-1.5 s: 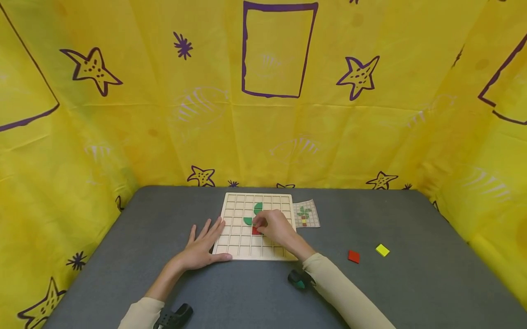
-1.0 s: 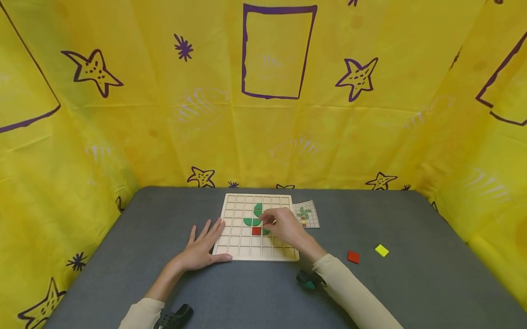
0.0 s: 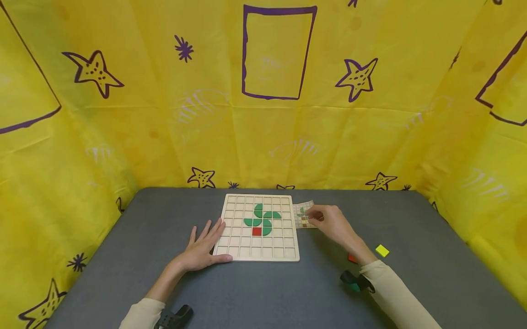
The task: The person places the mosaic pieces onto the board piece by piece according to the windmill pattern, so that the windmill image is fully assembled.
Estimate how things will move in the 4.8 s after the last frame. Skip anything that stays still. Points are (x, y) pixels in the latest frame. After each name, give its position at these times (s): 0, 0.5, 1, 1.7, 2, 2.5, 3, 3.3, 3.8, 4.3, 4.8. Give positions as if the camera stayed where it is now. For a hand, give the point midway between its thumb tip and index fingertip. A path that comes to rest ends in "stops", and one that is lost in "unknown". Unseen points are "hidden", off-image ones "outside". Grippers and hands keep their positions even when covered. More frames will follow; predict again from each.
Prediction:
yellow square tile: (382, 250) (382, 250) (382, 250) (382, 250) (382, 250) (381, 248) (370, 240) (359, 237) (339, 234) (323, 232) (304, 236)
right hand: (305, 220) (326, 221) (349, 225) (375, 241) (378, 248) (378, 247) (370, 239) (358, 234) (337, 231) (320, 230) (301, 234)

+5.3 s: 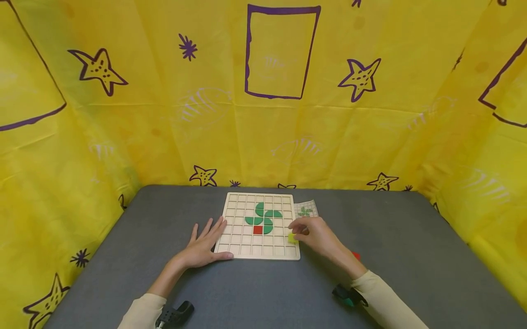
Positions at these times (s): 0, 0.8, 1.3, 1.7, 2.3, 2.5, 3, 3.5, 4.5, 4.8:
yellow square tile: (293, 239) (271, 236) (262, 238) (258, 238) stops
right hand: (289, 236) (266, 234) (258, 236) (253, 238) (253, 238) (254, 238) (264, 236) (286, 233) (332, 235) (340, 242)

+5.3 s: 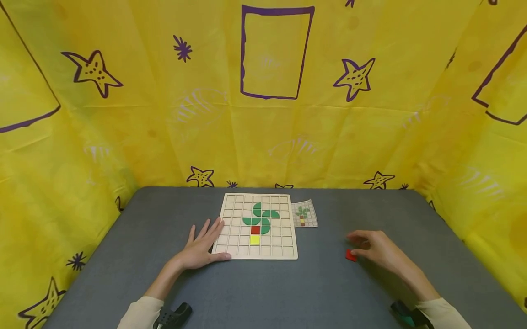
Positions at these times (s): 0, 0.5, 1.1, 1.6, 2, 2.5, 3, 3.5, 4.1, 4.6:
red square tile: (351, 256) (350, 254) (345, 249) (333, 244) (320, 239) (303, 236) (290, 239) (270, 241) (255, 248) (254, 248)
right hand: (346, 249) (345, 255) (343, 249) (331, 244) (317, 239) (299, 238) (285, 241) (265, 244) (250, 249) (249, 249)

